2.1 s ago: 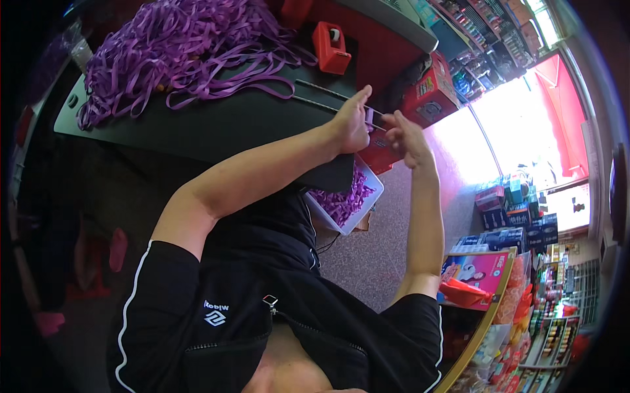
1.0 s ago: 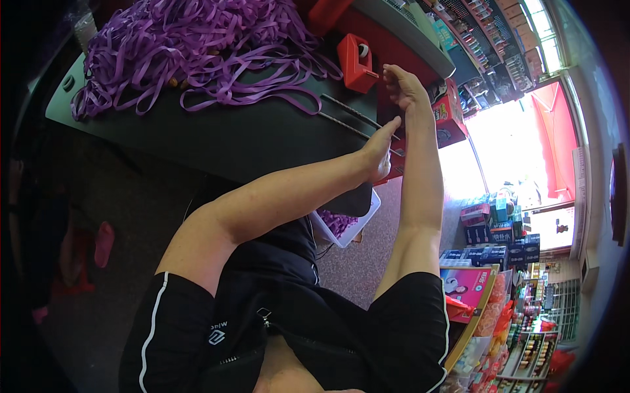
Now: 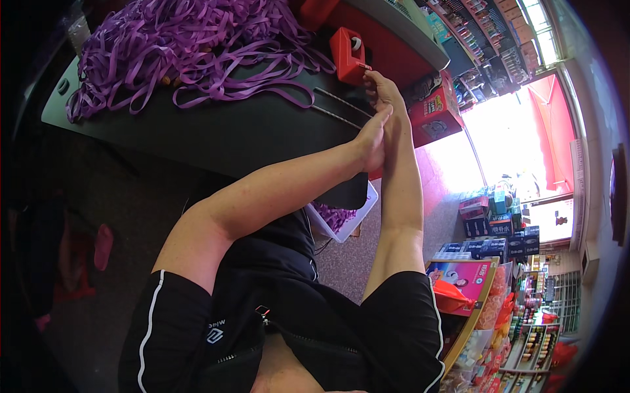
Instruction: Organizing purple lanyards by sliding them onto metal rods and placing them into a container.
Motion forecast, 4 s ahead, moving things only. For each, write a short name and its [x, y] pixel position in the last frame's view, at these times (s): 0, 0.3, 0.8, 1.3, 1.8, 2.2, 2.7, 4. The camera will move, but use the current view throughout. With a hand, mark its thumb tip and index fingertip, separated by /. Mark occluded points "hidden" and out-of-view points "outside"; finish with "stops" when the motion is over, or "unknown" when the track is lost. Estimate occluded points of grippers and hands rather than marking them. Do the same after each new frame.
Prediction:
piece of clear tape: [363, 66] [364, 66] [363, 65] [392, 84] [397, 123] [392, 129] [395, 131] hidden
left hand: [390, 106]/[401, 115] [388, 105]/[403, 115] [392, 105]/[404, 113] [385, 104]/[383, 113] [393, 127]/[396, 120] [390, 122]/[392, 121] [390, 124]/[388, 124] [386, 116]/[384, 114]
right hand: [367, 71]/[365, 78] [368, 71]/[363, 78] [363, 72]/[363, 76] [402, 84]/[390, 90] [410, 124]/[401, 126] [405, 128]/[395, 121] [403, 144]/[399, 147] [392, 130]/[387, 131]

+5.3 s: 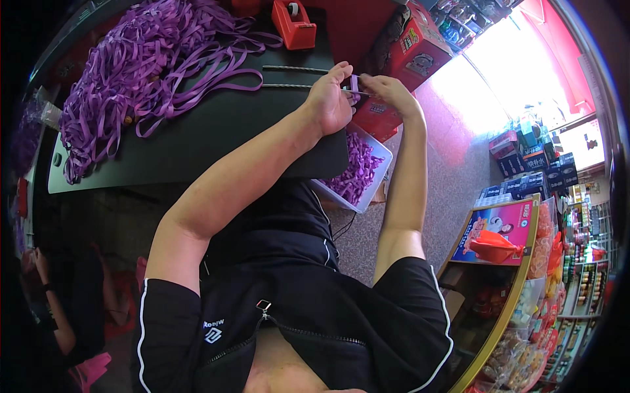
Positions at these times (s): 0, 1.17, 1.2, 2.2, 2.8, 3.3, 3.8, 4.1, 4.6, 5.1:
right hand: [365, 79]/[365, 88] [361, 90]/[354, 89] [361, 89]/[354, 88] [374, 84]/[372, 91] [363, 70]/[359, 71] [377, 90]/[374, 93] [341, 92]/[336, 92] [341, 86]/[337, 86] [385, 83]/[382, 82] [345, 84]/[347, 84]

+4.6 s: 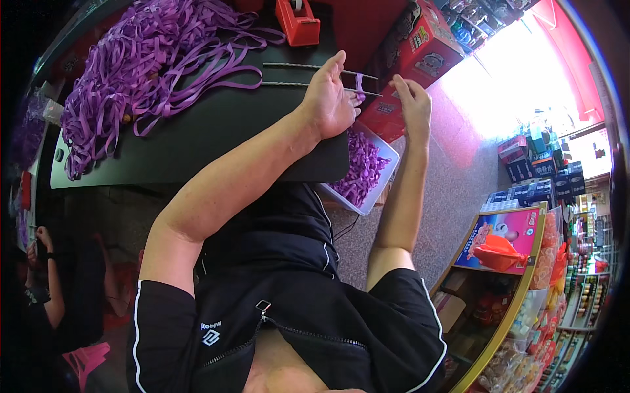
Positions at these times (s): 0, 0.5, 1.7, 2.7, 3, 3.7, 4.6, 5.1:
left hand: [340, 52]/[345, 70] [341, 53]/[362, 65] [344, 53]/[355, 63] [341, 50]/[347, 67] [340, 50]/[347, 67] unknown
right hand: [393, 83]/[390, 82] [351, 82]/[352, 83] [355, 79]/[345, 77] [377, 83]/[380, 86] [371, 81]/[369, 87] [354, 72]/[353, 75] [363, 89]/[359, 91] [360, 80]/[354, 84]

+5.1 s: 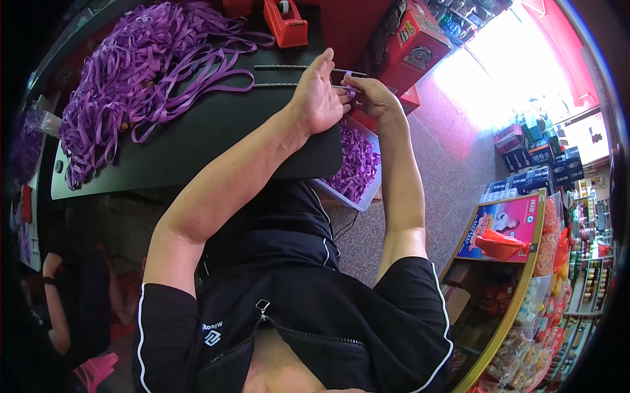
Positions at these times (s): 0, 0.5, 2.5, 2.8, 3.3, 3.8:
left hand: [331, 51]/[334, 68] [335, 80]/[341, 69] [330, 89]/[330, 83] stops
right hand: [349, 76]/[344, 81] [374, 65]/[370, 68] [353, 79]/[350, 81] [361, 94]/[356, 101] [370, 80]/[363, 81] [370, 77]/[360, 81]

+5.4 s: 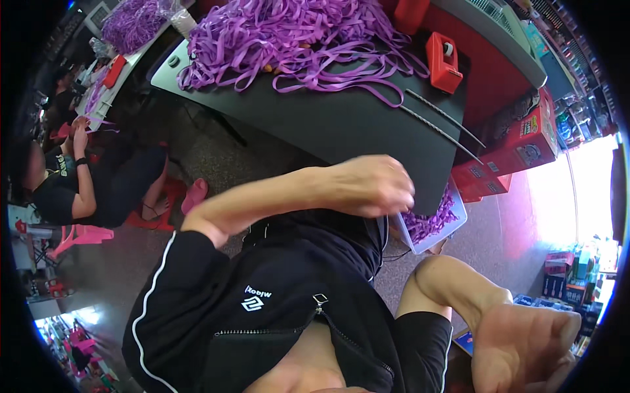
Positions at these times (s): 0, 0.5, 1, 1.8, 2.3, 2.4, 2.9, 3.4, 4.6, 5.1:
purple lanyard: hidden hidden [361, 58] [430, 44] [469, 176] [458, 190] [497, 213] [478, 157] [462, 152] [457, 152]
left hand: [397, 207]/[402, 204] [308, 215]/[311, 199] [310, 208]/[313, 197] [309, 212]/[313, 198] [399, 207]/[417, 189] [435, 199]/[454, 166] [491, 197]/[498, 195] [488, 136]/[491, 135] [473, 136]/[471, 133] [474, 137]/[472, 134]

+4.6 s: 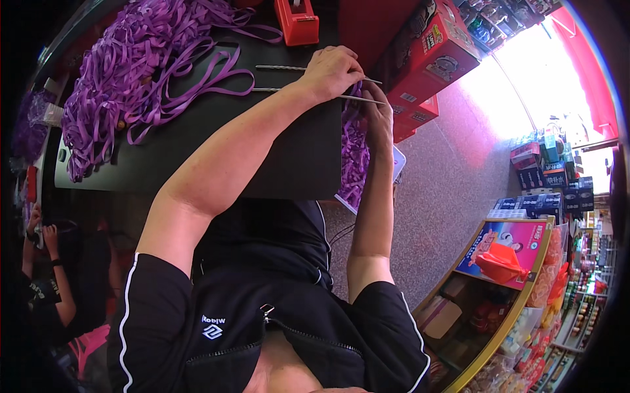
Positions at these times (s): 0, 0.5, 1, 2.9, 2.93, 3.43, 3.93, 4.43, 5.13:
purple lanyard: [356, 99] [353, 101] [349, 116] [344, 152] [343, 156] [358, 166] [361, 162] [371, 166] [376, 41]
right hand: [367, 92]/[363, 84] [349, 109]/[349, 107] [339, 147]/[338, 145] [323, 232]/[323, 224] [324, 238]/[325, 229] [340, 260]/[349, 251] [356, 250]/[368, 242] [376, 271]/[385, 256] outside

